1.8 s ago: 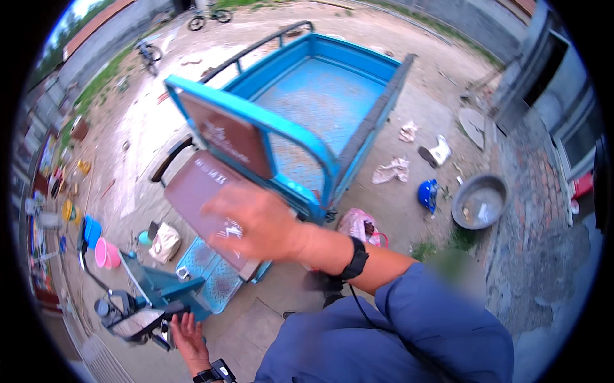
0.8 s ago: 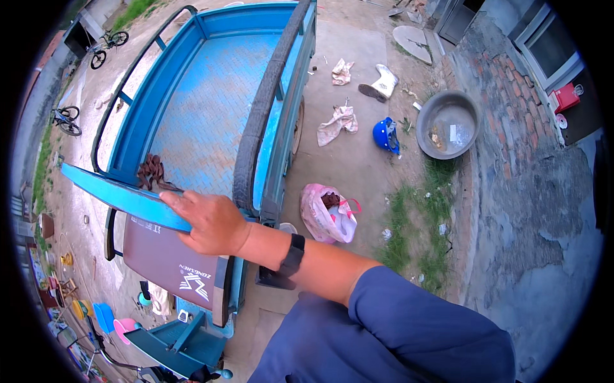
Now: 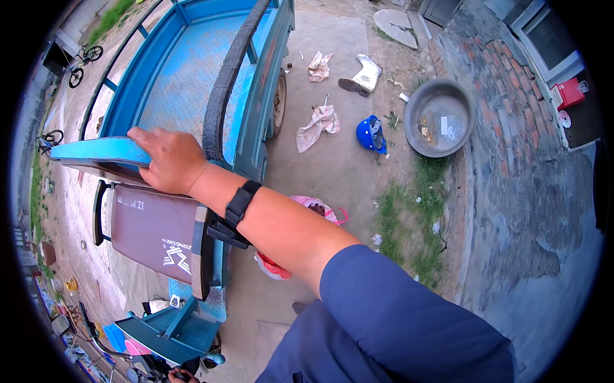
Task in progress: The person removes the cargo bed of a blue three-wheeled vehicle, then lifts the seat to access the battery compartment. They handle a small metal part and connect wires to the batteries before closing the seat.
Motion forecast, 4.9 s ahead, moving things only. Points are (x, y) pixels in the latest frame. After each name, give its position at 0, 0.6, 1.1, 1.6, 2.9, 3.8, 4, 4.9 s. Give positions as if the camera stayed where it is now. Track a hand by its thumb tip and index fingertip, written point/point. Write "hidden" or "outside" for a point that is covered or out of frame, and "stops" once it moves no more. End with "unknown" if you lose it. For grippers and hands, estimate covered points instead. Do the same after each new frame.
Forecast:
blue three-wheeled cargo vehicle: (176, 151) (198, 95) (210, 57) (220, 46) outside outside outside outside
left hand: (180, 370)/(178, 369) (150, 310)/(147, 310) (124, 269)/(128, 269) (133, 230)/(136, 231) outside outside outside outside
right hand: (142, 168)/(134, 139) (178, 62)/(180, 39) (203, 16)/(203, 3) outside outside outside stops

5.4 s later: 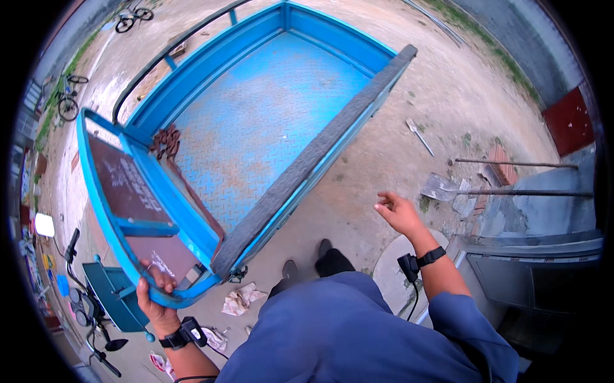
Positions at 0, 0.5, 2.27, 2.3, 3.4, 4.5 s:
blue three-wheeled cargo vehicle: (201, 182) (223, 150) stops
left hand: (140, 279)/(147, 261) (171, 209)/(144, 210) (375, 28)/(371, 32) (373, 26)/(369, 31) (299, 4)/(298, 8) (245, 10)/(248, 10)
right hand: (378, 207)/(381, 196) (444, 202)/(442, 207) (421, 34)/(421, 38) (420, 34)/(421, 38) outside (236, 4)/(238, 7)

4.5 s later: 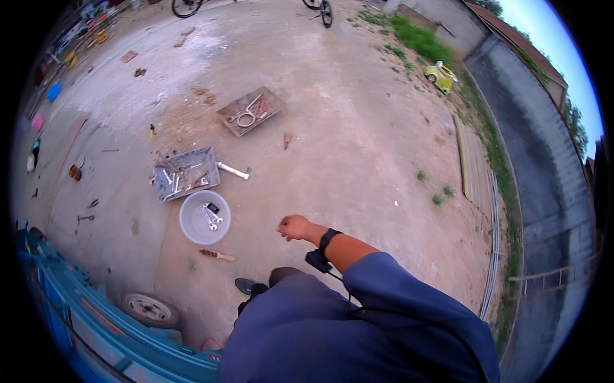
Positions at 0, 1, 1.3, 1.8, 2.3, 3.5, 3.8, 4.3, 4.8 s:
left hand: (137, 382)/outside (142, 382)/outside outside outside (64, 325)/(67, 331) unknown
right hand: (278, 229)/(281, 231) (255, 208)/(257, 209) (228, 207)/(232, 209) (155, 218)/(162, 219) (93, 239)/(102, 239) (86, 273)/(87, 281) (85, 274)/(89, 284) (81, 275)/(84, 283) (84, 271)/(87, 280)

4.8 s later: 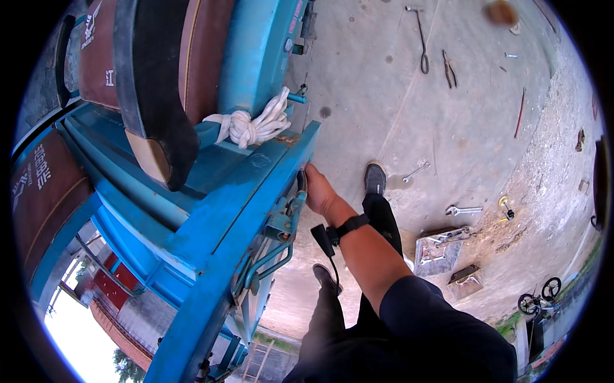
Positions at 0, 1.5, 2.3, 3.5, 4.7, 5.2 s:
right hand: (303, 161)/(286, 165) (285, 153)/(271, 165) (284, 154)/(270, 167) (282, 160)/(274, 170) (283, 161)/(278, 171) (288, 161)/(281, 170)

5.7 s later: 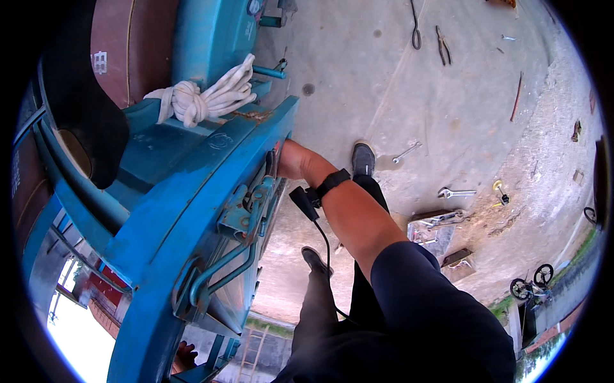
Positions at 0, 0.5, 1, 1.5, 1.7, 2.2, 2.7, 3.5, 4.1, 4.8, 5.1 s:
blue three-wheeled cargo vehicle: (149, 206) (149, 206) (149, 206) (149, 206) (149, 206) (149, 206) (149, 206) (110, 188) (122, 165) (129, 138) (139, 132)
left hand: (169, 347)/(172, 342) (168, 347)/(171, 346) (170, 348)/(170, 346) (171, 352)/(171, 344) (173, 353)/(172, 344) (171, 345)/(179, 335) (224, 356)/(199, 347) (215, 353)/(201, 352) (226, 356)/(205, 353) (230, 365)/(209, 333) (230, 366)/(214, 338)
right hand: (260, 144)/(252, 151) (258, 148)/(256, 154) (274, 139)/(272, 144) (257, 140)/(252, 151) (275, 138)/(262, 147) (301, 119)/(293, 115) (183, 226)/(175, 187) unknown

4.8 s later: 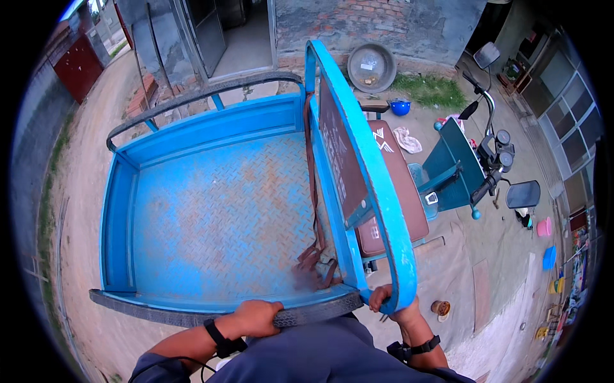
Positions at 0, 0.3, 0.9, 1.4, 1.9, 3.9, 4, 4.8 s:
blue three-wheeled cargo vehicle: (293, 196) (292, 198) (290, 211) (241, 208) stops
left hand: (279, 332)/(280, 311) (279, 333)/(277, 315) (285, 325)/(287, 310) (176, 362)/(170, 356) (171, 381)/(171, 382) (102, 144)/(103, 145) (104, 143)/(105, 144) (182, 84)/(184, 85)
right hand: (387, 293)/(380, 305) (389, 298)/(378, 309) (406, 280)/(387, 294) (265, 269)/(258, 249) (109, 300)/(106, 291) (102, 130)/(108, 129) (104, 128)/(110, 127) (147, 90)/(151, 96)

